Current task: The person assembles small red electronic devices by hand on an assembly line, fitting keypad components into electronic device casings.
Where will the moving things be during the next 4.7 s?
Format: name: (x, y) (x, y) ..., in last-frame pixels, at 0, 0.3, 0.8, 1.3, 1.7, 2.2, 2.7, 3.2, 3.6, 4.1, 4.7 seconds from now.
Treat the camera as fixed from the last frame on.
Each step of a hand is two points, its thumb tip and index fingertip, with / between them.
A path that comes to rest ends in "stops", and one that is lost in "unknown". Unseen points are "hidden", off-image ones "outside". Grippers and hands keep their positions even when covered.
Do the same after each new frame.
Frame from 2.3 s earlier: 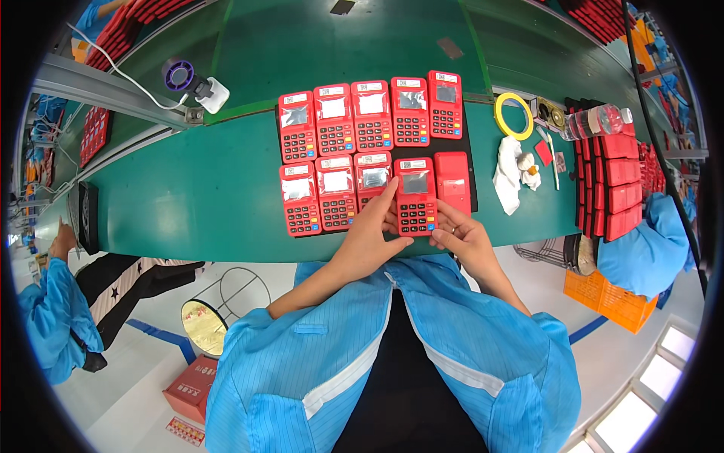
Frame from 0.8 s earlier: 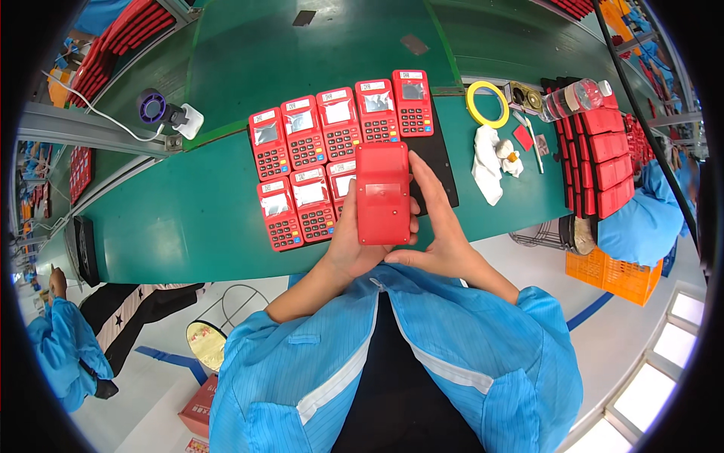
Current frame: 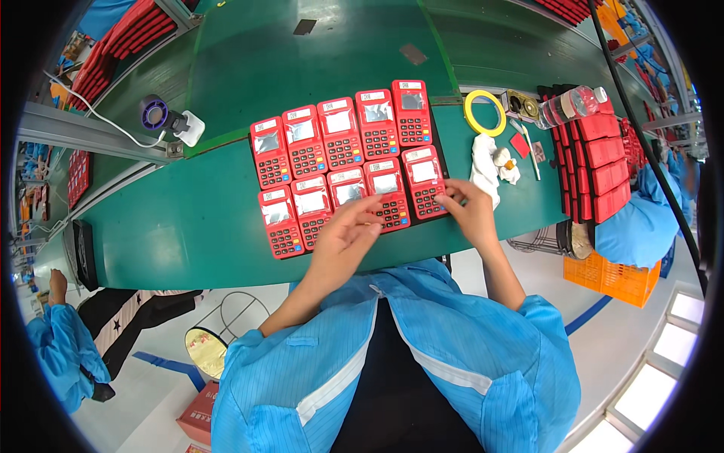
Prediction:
black tray of red terminals: (348, 170) (348, 170) (348, 170) (348, 170) (350, 177) (338, 154) (329, 112) (331, 109) (331, 121) (322, 158) (215, 226)
red payment terminal: (387, 195) (387, 195) (387, 195) (389, 196) (389, 204) (382, 189) (374, 133) (375, 129) (371, 148) (358, 190) (235, 254)
red payment terminal: (425, 182) (427, 184) (427, 184) (429, 187) (428, 196) (427, 180) (418, 124) (418, 118) (410, 137) (397, 185) (266, 246)
left hand: (381, 230)/(383, 198) (300, 213)/(302, 196) (251, 214)/(254, 201) (261, 195)/(263, 184) (265, 190)/(270, 185) (245, 162)/(252, 159) (243, 123)/(251, 121) (246, 121)/(256, 121) (251, 131)/(258, 130) (239, 167)/(243, 161) (164, 238)/(158, 232)
right hand: (445, 195)/(447, 177) (427, 105)/(432, 89) (433, 96)/(431, 83) (450, 153)/(451, 141) (447, 153)/(449, 146) (449, 129)/(442, 119) (431, 85)/(423, 88) (431, 83)/(422, 88) (429, 93)/(425, 98) (423, 142)/(430, 146) (309, 217)/(302, 187)

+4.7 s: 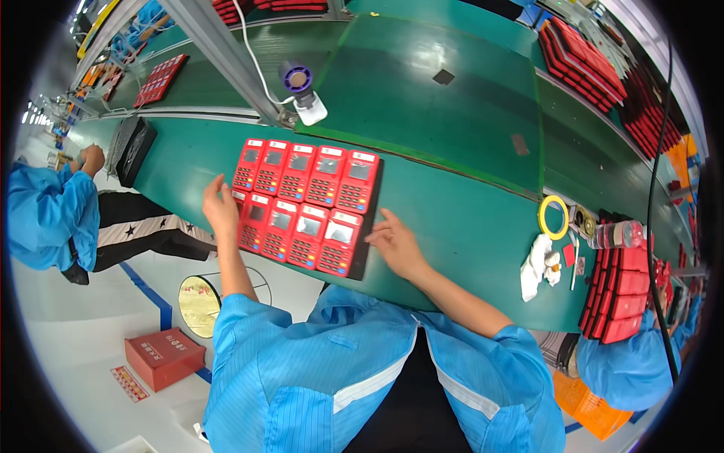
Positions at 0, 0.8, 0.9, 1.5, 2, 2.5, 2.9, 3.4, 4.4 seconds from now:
black tray of red terminals: (296, 203) (230, 172) (215, 165) (192, 151) stops
red payment terminal: (307, 236) (227, 201) (211, 192) (185, 167) stops
red payment terminal: (338, 243) (249, 208) (231, 198) (198, 171) stops
left hand: (233, 186)/(229, 177) (280, 212)/(282, 192) (260, 201)/(262, 183) (331, 174)/(330, 155) (497, 207)/(499, 169) (475, 168)/(482, 158) (474, 165)/(480, 167) (475, 174)/(481, 173) (474, 177)/(471, 175)
right hand: (379, 238)/(384, 209) (420, 217)/(412, 208) (420, 217)/(412, 208) (425, 211)/(421, 198) (487, 186)/(489, 162) (470, 181)/(476, 165) (464, 182)/(473, 167) (476, 181)/(482, 169) (479, 180)/(476, 171)

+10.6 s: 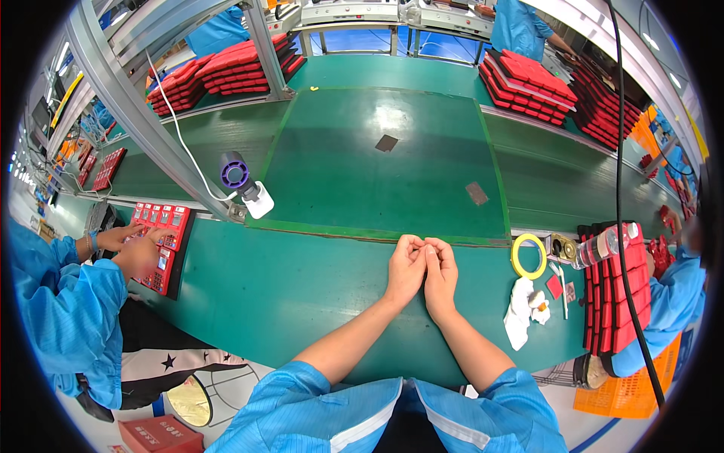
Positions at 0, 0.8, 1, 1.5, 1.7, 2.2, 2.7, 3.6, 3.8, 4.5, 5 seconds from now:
black tray of red terminals: hidden (425, 113) (425, 113) (425, 113) (425, 113) (425, 113) (425, 113) (425, 113) (425, 113) (418, 131) (398, 240)
red payment terminal: hidden hidden hidden hidden hidden (404, 90) (404, 90) (404, 90) (404, 90) (396, 104) (366, 203)
red payment terminal: hidden hidden hidden hidden hidden (425, 94) (425, 94) (425, 94) (425, 94) (419, 108) (399, 206)
red payment terminal: hidden hidden hidden hidden hidden (447, 99) (447, 99) (447, 99) (447, 99) (442, 110) (430, 207)
left hand: (431, 244)/(427, 243) (431, 246)/(427, 242) (429, 244)/(425, 241) outside outside outside unknown
right hand: (434, 248)/(431, 241) (435, 247)/(430, 240) (434, 247)/(428, 241) (429, 245)/(423, 238) (430, 246)/(425, 239) (429, 247)/(423, 240) (429, 248)/(423, 241) (464, 219)/(462, 212) (496, 170)/(493, 166) (493, 171)/(496, 172) (489, 289)/(492, 285)

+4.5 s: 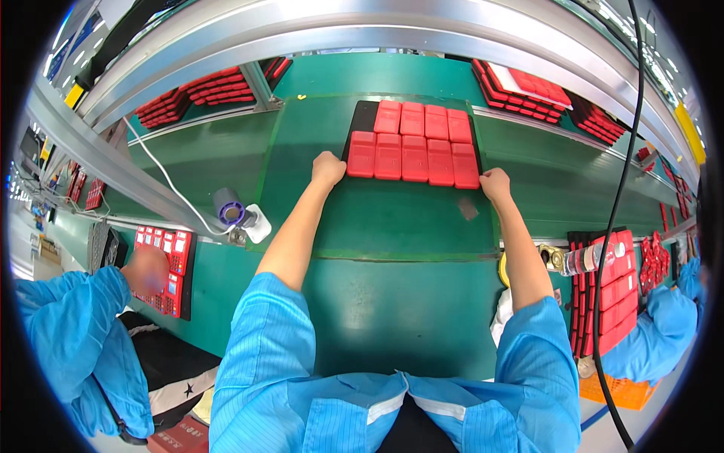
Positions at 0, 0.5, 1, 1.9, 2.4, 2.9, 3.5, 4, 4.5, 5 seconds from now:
black tray of red terminals: (412, 142) (393, 259) (391, 300) stops
red payment terminal: (388, 118) (361, 234) (357, 281) (357, 273) (372, 304) (377, 310) (333, 275) (327, 262) (330, 268) (328, 271)
red payment terminal: (412, 120) (392, 236) (387, 288) (387, 310) (387, 310) (388, 294) (389, 279) (390, 272) (388, 273) (365, 324)
red payment terminal: (436, 122) (421, 240) (416, 296) (407, 320) stops
left hand: (347, 163)/(344, 165) (318, 295)/(314, 297) (318, 320)/(312, 309) (368, 290)/(335, 254) (368, 309)/(324, 302) (353, 321)/(371, 288) (318, 281)/(332, 267) (327, 272)/(313, 250) (329, 273)/(312, 250) (345, 292)/(385, 278)
right hand: (488, 177)/(491, 178) (480, 298)/(484, 294) (478, 312)/(479, 303) (384, 245)/(376, 225) (426, 284)/(423, 257) (423, 280)/(411, 256) (406, 267)/(403, 243) (408, 291)/(395, 240) (397, 294)/(385, 234) (373, 356)/(363, 298)

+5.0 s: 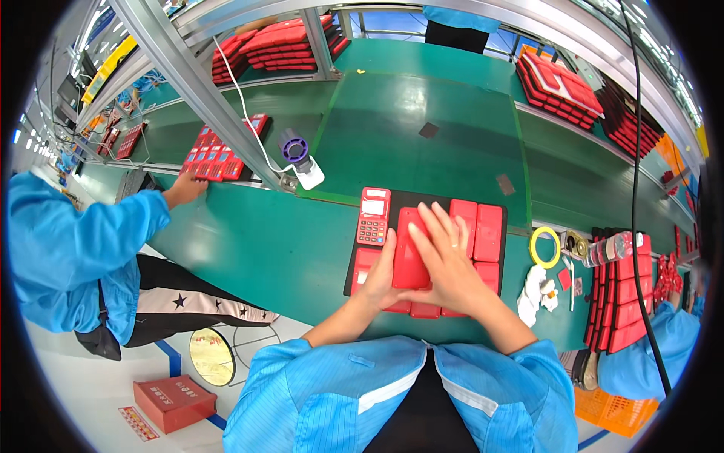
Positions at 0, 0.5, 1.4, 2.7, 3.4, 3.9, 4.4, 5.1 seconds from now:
red payment terminal: (413, 249) (411, 240) (420, 229) (405, 217) stops
red payment terminal: (463, 225) (463, 225) (463, 225) (467, 225) (454, 234) (442, 231) (451, 230) (465, 238)
left hand: (392, 229)/(428, 224) (388, 221)/(434, 224) (415, 263)/(405, 219) (382, 238)/(364, 211) (413, 229)/(439, 225) (401, 228)/(445, 233) stops
right hand: (408, 298)/(413, 227) (435, 269)/(453, 223) (427, 258)/(431, 227) (468, 250)/(475, 199) (432, 277)/(445, 197) (421, 296)/(452, 233) (426, 286)/(439, 250) (444, 247)/(450, 234)

